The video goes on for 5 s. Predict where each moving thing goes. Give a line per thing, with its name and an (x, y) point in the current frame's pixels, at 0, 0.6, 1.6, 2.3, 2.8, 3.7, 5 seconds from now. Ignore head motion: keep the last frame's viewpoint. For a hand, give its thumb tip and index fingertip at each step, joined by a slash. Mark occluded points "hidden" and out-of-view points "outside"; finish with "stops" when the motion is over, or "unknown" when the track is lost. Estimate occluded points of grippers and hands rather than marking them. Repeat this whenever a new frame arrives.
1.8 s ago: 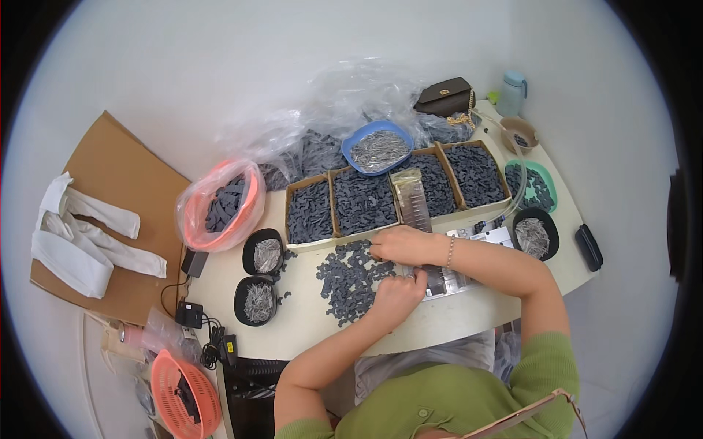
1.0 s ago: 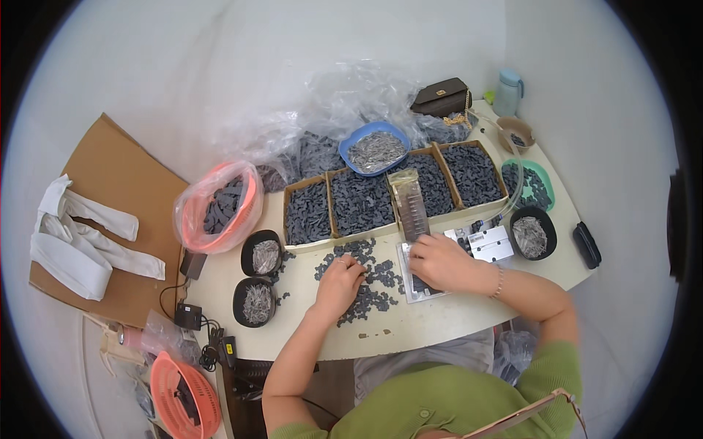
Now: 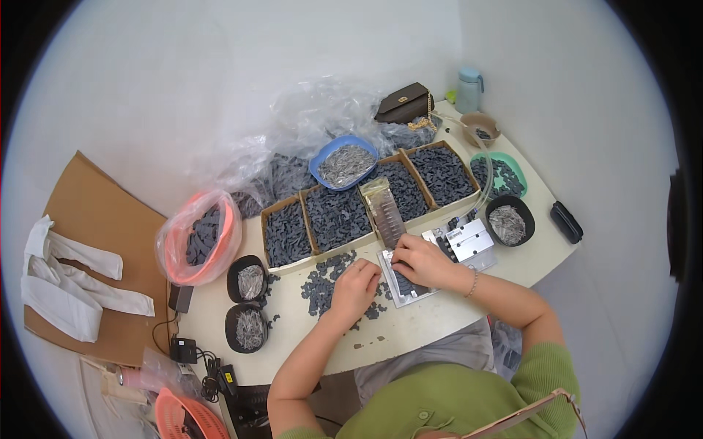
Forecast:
left hand: (377, 276)/(377, 274) (388, 279)/(394, 262) (234, 328)/(229, 320) (245, 328)/(241, 326) (326, 301)/(324, 298) (414, 305)/(410, 280) (254, 283)/(252, 281)
right hand: (396, 267)/(396, 261) (466, 214)/(464, 205) (499, 135)/(501, 134) (408, 254)/(405, 247) (424, 256)/(413, 247) (507, 227)/(510, 219) (516, 219)/(516, 214)

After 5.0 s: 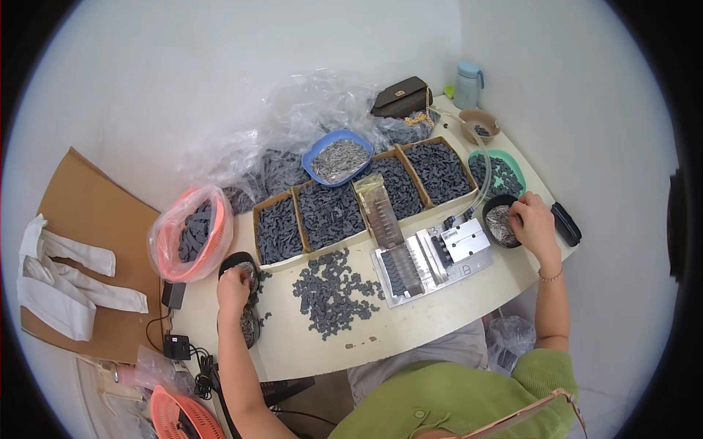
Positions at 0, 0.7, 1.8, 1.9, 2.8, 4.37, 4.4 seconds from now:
left hand: (247, 280)/(245, 277) (361, 286)/(361, 284) (412, 313)/(400, 276) (411, 312)/(400, 277) (399, 297)/(379, 258) (420, 311)/(399, 275) (420, 311)/(398, 275)
right hand: (514, 219)/(514, 214) (424, 285)/(415, 278) (348, 175)/(346, 170) (345, 176)/(345, 172) (402, 255)/(401, 250) (422, 273)/(409, 259) (422, 275)/(409, 261)

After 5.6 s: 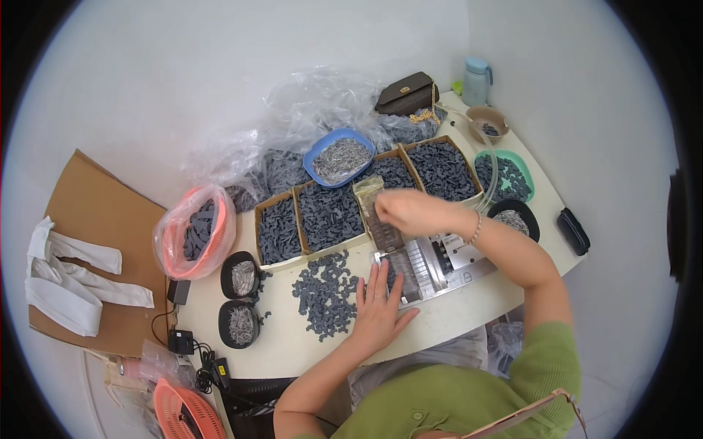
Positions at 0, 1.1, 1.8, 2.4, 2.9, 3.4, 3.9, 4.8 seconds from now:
translucent hinged jig lid: (377, 214) (400, 274) (386, 228) (379, 214) stops
left hand: (414, 311)/(399, 275) (367, 301)/(348, 272) (394, 305)/(392, 287) (384, 291)/(382, 287) (237, 222)/(230, 211) (292, 234)/(289, 220) (298, 233)/(295, 227) (390, 300)/(382, 301)
right hand: (387, 221)/(388, 217) (417, 326)/(408, 314) (395, 227)/(389, 206) (442, 180)/(438, 170) (446, 183)/(449, 174) (433, 236)/(443, 228) (420, 255)/(420, 250) (413, 277)/(405, 270)

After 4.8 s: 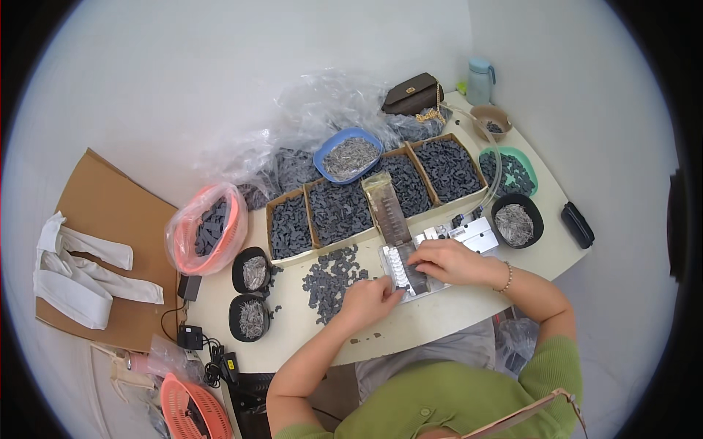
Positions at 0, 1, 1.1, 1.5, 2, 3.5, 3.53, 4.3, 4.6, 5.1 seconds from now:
small dark gray plastic piece: hidden hidden hidden hidden hidden (380, 269) (382, 269) (398, 264) hidden hidden
left hand: (398, 294)/(390, 295) (343, 217)/(346, 209) (346, 214)/(348, 206) (381, 259)/(384, 255) (399, 306)/(409, 290) (377, 274)/(374, 269) (379, 274)/(375, 269) (394, 267)/(390, 262) (396, 280)/(402, 269) (362, 280)/(367, 267)
right hand: (420, 270)/(412, 263) (422, 302)/(416, 294) (423, 291)/(416, 287) (408, 190)/(404, 189) (415, 224)/(406, 223) (405, 275)/(402, 270) (406, 275)/(403, 271) (404, 271)/(404, 262) (416, 267)/(411, 262) (412, 277)/(403, 270)

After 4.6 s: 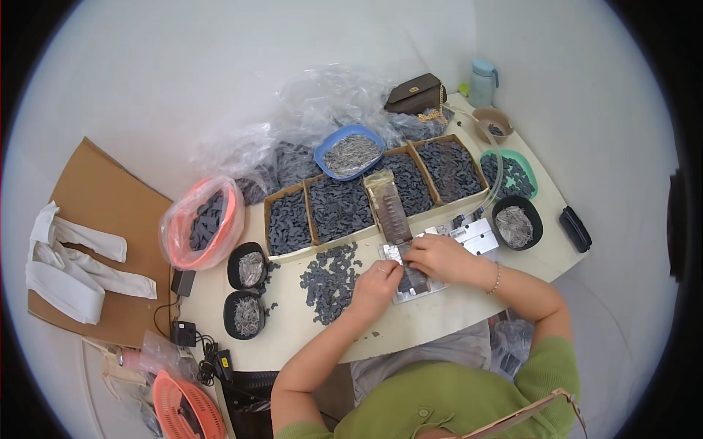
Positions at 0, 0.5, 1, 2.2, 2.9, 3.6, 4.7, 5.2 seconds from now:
left hand: (394, 279)/(401, 267) (360, 278)/(366, 265) (381, 265)/(381, 258) (357, 262)/(361, 257) (380, 251)/(383, 248) (281, 302)/(279, 295) (287, 294)/(286, 292) (410, 287)/(411, 282)
right hand: (415, 266)/(410, 260) (412, 276)/(403, 268) (413, 280)/(404, 273) (403, 256)/(403, 250) (476, 197)/(474, 186) (511, 188)/(509, 184) (417, 257)/(411, 249) (516, 229)/(517, 224)

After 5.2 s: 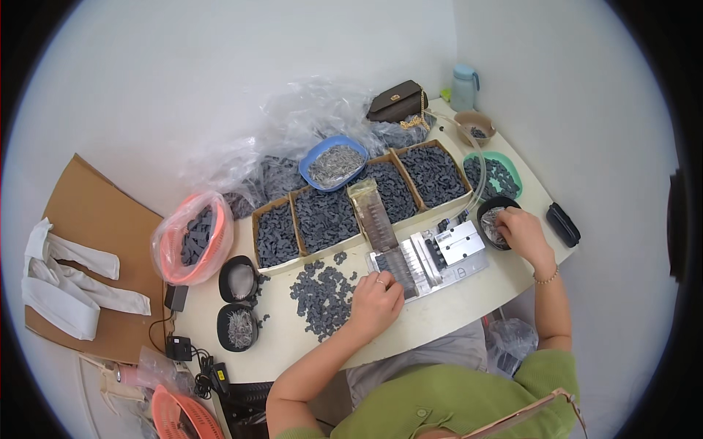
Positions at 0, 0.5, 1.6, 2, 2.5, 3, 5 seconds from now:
left hand: (399, 293)/(400, 288) (403, 307)/(389, 270) (243, 286)/(242, 287) (256, 274)/(256, 279) (396, 285)/(395, 280) (406, 305)/(399, 283) (408, 305)/(395, 270)
right hand: (503, 229)/(503, 224) (426, 271)/(426, 266) (336, 184)/(336, 179) (339, 182)/(337, 178) (346, 159)/(347, 156) (391, 255)/(391, 249) (415, 273)/(400, 258)

